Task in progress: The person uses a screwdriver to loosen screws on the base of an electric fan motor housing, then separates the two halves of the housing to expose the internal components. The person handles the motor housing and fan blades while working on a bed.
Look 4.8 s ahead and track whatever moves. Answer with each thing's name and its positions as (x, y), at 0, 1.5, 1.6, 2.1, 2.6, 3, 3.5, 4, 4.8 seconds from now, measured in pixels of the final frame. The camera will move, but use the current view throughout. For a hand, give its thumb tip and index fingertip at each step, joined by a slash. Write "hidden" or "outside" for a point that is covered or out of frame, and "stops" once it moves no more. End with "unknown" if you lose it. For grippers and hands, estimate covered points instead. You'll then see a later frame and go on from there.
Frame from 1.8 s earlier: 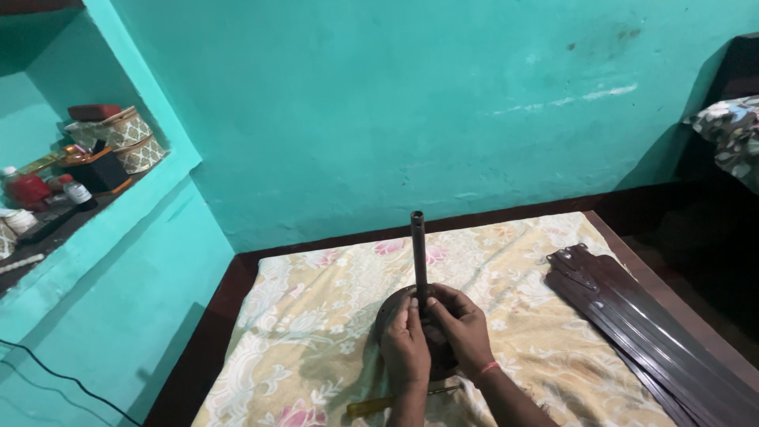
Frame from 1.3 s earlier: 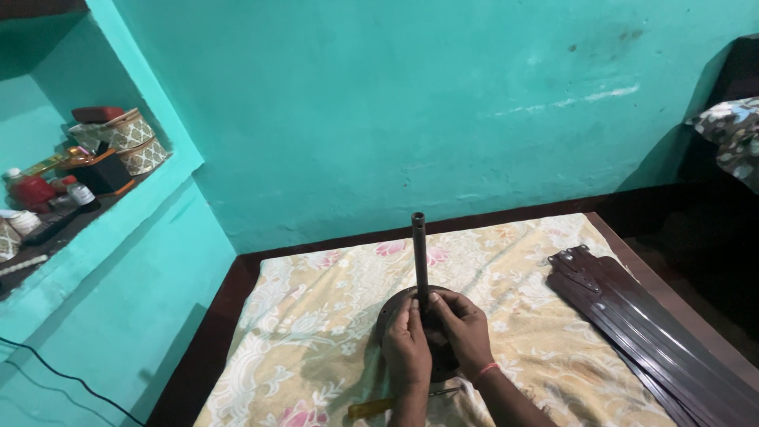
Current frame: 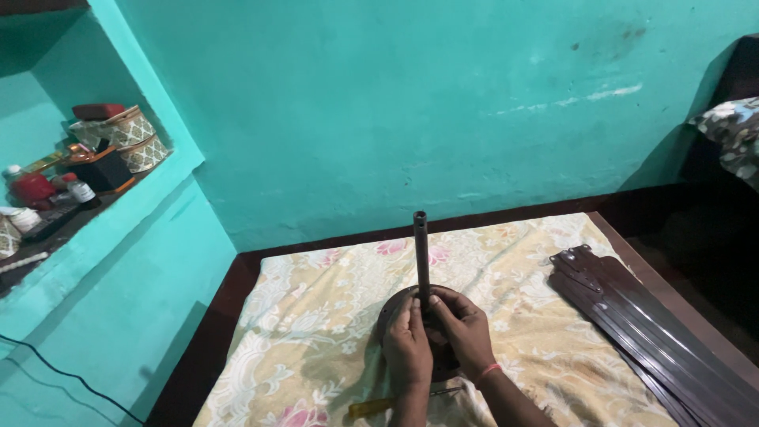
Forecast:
right hand: (436, 301)/(429, 294) (437, 299)/(429, 291) (437, 298)/(429, 293) (435, 300)/(428, 291) (439, 300)/(430, 288) (439, 298)/(431, 291) (439, 301)/(431, 288) (439, 301)/(432, 285) (451, 298)/(443, 287)

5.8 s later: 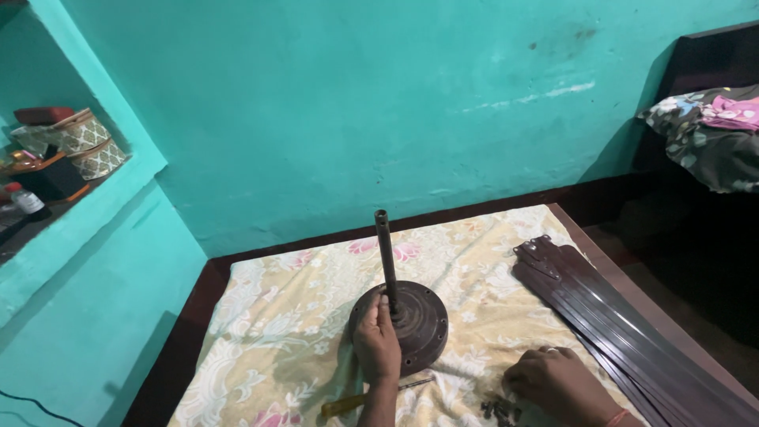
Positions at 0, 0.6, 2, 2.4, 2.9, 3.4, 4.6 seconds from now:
yellow-handled screwdriver: (362, 399) (362, 399) (362, 399) (362, 399) (362, 399) (362, 394) (536, 354)
small dark bolt: hidden hidden (472, 334) (511, 375) (516, 377) stops
left hand: (383, 300)/(382, 293) (385, 300)/(383, 291) (464, 337)/(468, 330) (483, 364)/(481, 351) (386, 325)/(385, 318) (347, 324)/(343, 317) (363, 324)/(360, 320)
right hand: (513, 388)/(506, 377) (433, 313)/(429, 301) (487, 348)/(481, 341) (522, 383)/(515, 374) (466, 352)/(460, 324) (382, 402)/(369, 393) (535, 359)/(540, 354)

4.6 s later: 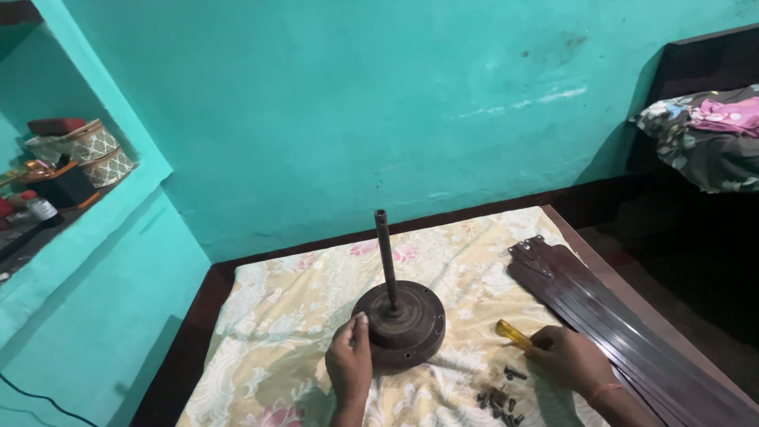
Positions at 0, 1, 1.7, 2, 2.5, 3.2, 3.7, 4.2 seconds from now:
left hand: (362, 319)/(360, 316) (397, 287)/(393, 284) (404, 289)/(395, 288) (398, 271)/(406, 284) (396, 273)/(403, 287) (402, 272)/(402, 280) (358, 314)/(355, 307) (407, 298)/(382, 276)
right hand: (528, 352)/(533, 348) (423, 323)/(441, 299) (449, 320)/(438, 300) (441, 346)/(441, 300) (436, 362)/(439, 301) (429, 366)/(438, 300) (427, 367)/(440, 301) (428, 362)/(446, 300)

